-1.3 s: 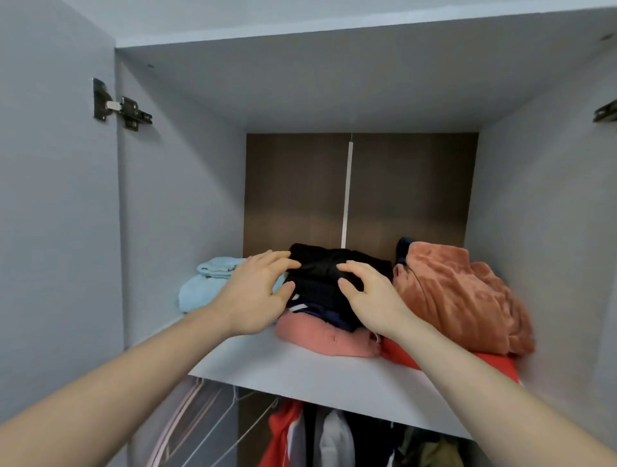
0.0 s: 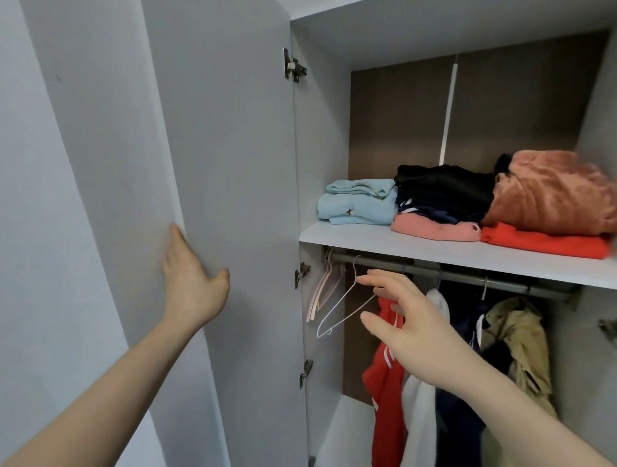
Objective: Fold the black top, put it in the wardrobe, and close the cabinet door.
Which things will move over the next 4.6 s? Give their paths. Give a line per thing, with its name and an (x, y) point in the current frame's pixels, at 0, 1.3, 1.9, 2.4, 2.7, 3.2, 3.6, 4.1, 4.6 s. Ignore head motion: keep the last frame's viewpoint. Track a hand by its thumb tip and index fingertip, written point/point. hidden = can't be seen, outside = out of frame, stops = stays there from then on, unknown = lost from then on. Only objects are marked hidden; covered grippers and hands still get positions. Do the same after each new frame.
white wardrobe door: (241, 231) (337, 246) (369, 229) (371, 238) (383, 241) (418, 266) stops
left hand: (224, 270)/(182, 232) (362, 276)/(348, 263) (421, 262)/(403, 241) (432, 284)/(415, 230) (432, 278)/(436, 232) (578, 306)/outside outside outside (457, 287)/(469, 234)
right hand: (362, 313)/(355, 276) outside (616, 351)/(614, 295) (604, 348)/(598, 292) outside/(616, 295) outside outside outside (551, 301)/(610, 218)

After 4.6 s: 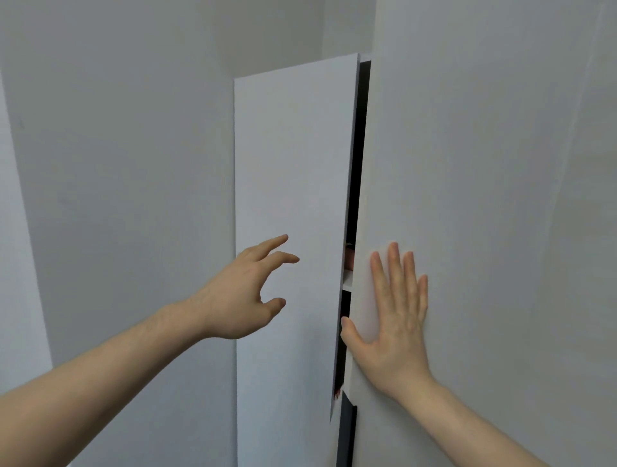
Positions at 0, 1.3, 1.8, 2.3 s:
white wardrobe door with black handle: (453, 250) (441, 237) (446, 238) (445, 244)
left hand: (282, 298)/(298, 257) (266, 284)/(277, 253) (264, 291)/(274, 262) (268, 284)/(276, 253)
right hand: (349, 315)/(380, 252) (333, 274)/(352, 232) (334, 272)/(355, 232) (334, 268)/(356, 230)

